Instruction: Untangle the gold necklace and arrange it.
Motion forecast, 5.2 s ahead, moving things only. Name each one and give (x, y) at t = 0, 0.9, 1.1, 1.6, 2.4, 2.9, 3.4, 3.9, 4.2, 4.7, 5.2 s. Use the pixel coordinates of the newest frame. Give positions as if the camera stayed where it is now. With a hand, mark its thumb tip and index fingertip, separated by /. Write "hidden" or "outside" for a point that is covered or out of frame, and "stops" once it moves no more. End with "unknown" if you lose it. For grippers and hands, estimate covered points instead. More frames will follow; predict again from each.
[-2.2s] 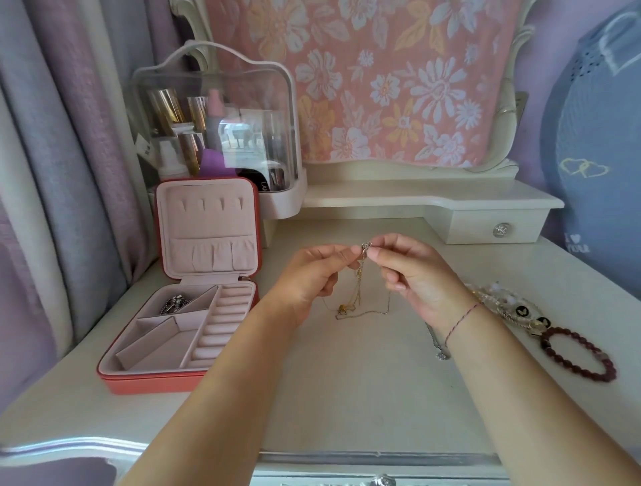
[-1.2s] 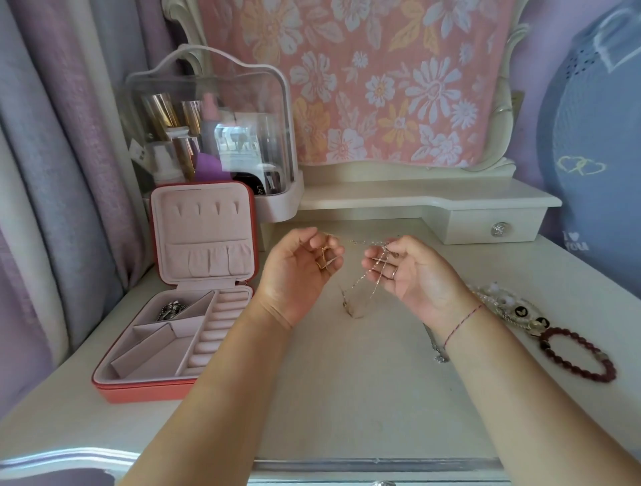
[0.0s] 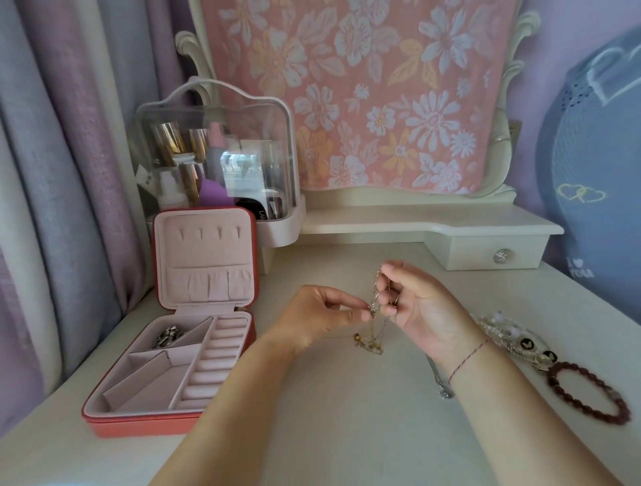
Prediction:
tangled gold necklace chain: (372, 321) (358, 314) (356, 313) (352, 307) (354, 310) stops
left hand: (376, 316)/(373, 309) (345, 276)/(353, 293) (337, 270)/(351, 284) (330, 266)/(333, 282) (351, 279)/(358, 281) (352, 277)/(352, 287) (349, 268)/(351, 288) (344, 270)/(341, 290) (357, 291)/(355, 291) (351, 279)/(353, 289) (350, 271)/(351, 290)
right hand: (383, 270)/(383, 272) (391, 262)/(389, 266) (395, 257)/(395, 263) (406, 253)/(401, 262) (397, 258)/(402, 260) (357, 291)/(354, 289) (351, 298)/(356, 296) (355, 294)/(358, 292) (363, 289)/(365, 285) (361, 289)/(362, 286) (360, 288)/(357, 287)

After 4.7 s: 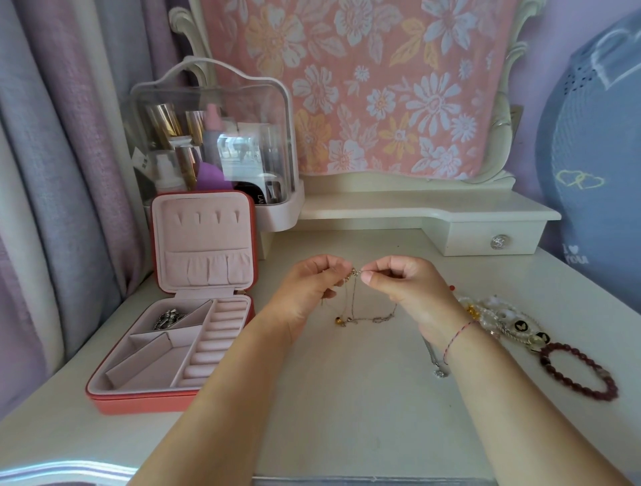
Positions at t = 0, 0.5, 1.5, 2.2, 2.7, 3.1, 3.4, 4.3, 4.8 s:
left hand: (350, 263)/(352, 272) (349, 255)/(350, 274) (339, 259)/(341, 267) (364, 276)/(362, 271) (349, 261)/(352, 267) (346, 261)/(350, 268) (345, 256)/(347, 267) (352, 266)/(361, 272) (355, 264)/(365, 267)
right hand: (360, 273)/(361, 270) (358, 272)/(355, 270) (359, 272)/(358, 275) (365, 266)/(359, 272) (369, 269)/(370, 264) (361, 269)/(365, 270) (350, 280)/(350, 280) (395, 241)/(385, 237) (400, 240)/(391, 236)

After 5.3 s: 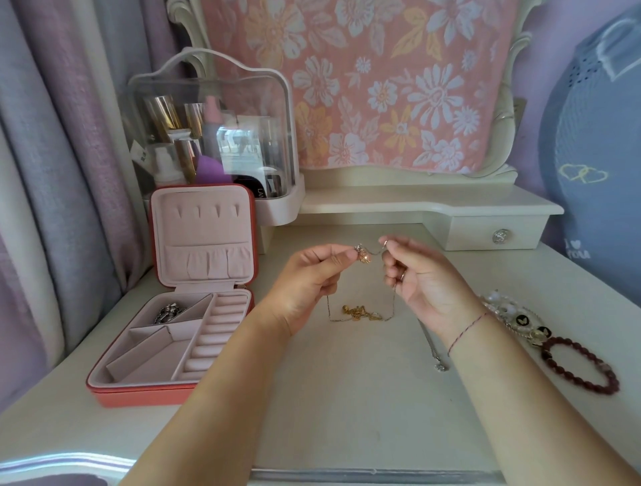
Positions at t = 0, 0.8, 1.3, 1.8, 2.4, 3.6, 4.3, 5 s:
tangled gold necklace chain: (361, 288) (359, 287) (358, 287) (358, 278) (353, 293) (362, 299) (348, 291) (335, 300)
left hand: (358, 256)/(367, 259) (353, 257)/(361, 265) (318, 232)/(321, 239) (299, 226)/(303, 238) (321, 242)/(320, 253) (375, 292)/(372, 281) (336, 233)/(358, 226) (335, 244)/(348, 243)
right hand: (385, 245)/(379, 242) (396, 241)/(395, 239) (401, 229)/(401, 240) (416, 226)/(410, 223) (378, 249)/(366, 249) (374, 244)/(374, 234) (356, 288)/(349, 285) (358, 318)/(357, 322)

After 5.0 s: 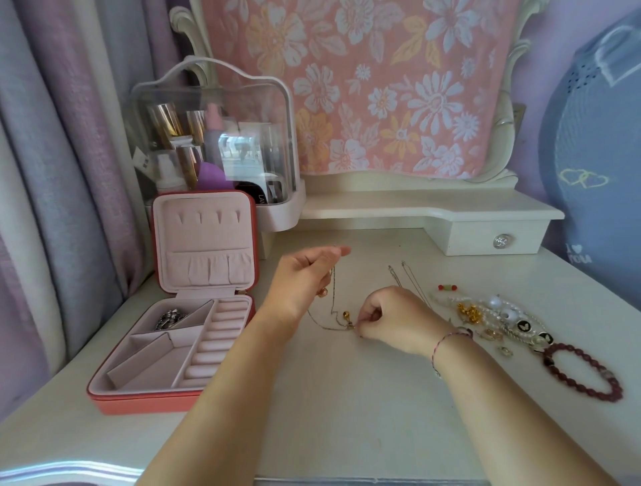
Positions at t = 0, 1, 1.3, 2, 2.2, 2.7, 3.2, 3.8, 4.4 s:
tangled gold necklace chain: (335, 306) (360, 293) (363, 286) (362, 283) (364, 292) (356, 310) (346, 317) (336, 323) (346, 311)
left hand: (336, 250)/(349, 249) (344, 261)/(348, 269) (336, 258)/(343, 265) (332, 261)/(325, 276) (336, 271)/(326, 289) (314, 281)/(302, 292) (295, 296)/(307, 292) (309, 303)/(313, 284) (340, 290)/(347, 302)
right hand: (359, 324)/(358, 328) (376, 266)/(379, 266) (382, 255)/(380, 256) (386, 245)/(385, 263) (387, 245)/(386, 263) (406, 231)/(402, 250) (456, 216)/(436, 234) (349, 316)/(353, 318) (347, 291)/(352, 300)

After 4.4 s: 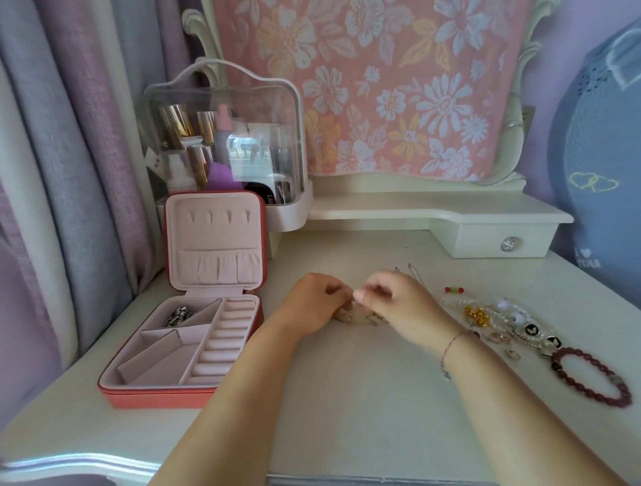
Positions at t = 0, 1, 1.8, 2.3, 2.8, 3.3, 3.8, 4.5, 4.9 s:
tangled gold necklace chain: (353, 312) (363, 296) (357, 294) (354, 283) (353, 281) (357, 283) (357, 286) (357, 293) (360, 282)
left hand: (346, 290)/(354, 303) (364, 280)/(370, 279) (352, 263)/(354, 273) (349, 259)/(363, 264) (350, 270)/(358, 254) (360, 277)/(366, 254) (364, 283)/(369, 254) (353, 293)/(371, 254) (351, 292)/(368, 249)
right hand: (354, 292)/(359, 301) (412, 241)/(410, 254) (382, 257)/(378, 265) (380, 271)/(371, 261) (383, 264)/(373, 258) (366, 279)/(363, 275) (362, 274)/(359, 278) (362, 282)/(364, 280) (388, 259)/(388, 263)

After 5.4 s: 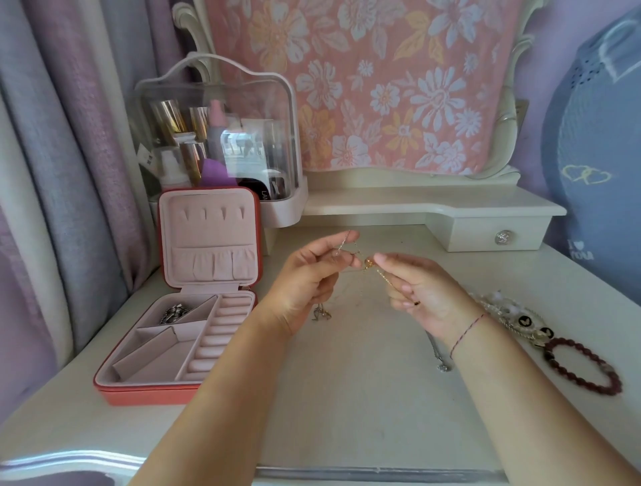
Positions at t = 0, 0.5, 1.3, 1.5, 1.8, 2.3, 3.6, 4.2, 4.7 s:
tangled gold necklace chain: (355, 273) (349, 280) (346, 288) (351, 291) (348, 295) (350, 276) (329, 283) (334, 282) (347, 307)
left hand: (348, 259)/(358, 236) (351, 253)/(359, 236) (350, 259)/(362, 234) (351, 259)/(363, 233) (346, 255)/(358, 230) (333, 245)/(339, 219) (342, 250)/(312, 203) (342, 245)/(359, 223) (370, 287)/(362, 281)
right hand: (374, 257)/(373, 264) (366, 271)/(367, 273) (374, 259)/(371, 259) (356, 277)/(347, 271) (353, 284)/(352, 285) (378, 256)/(371, 261) (415, 226)/(413, 241) (333, 299)/(331, 297) (385, 246)/(371, 243)

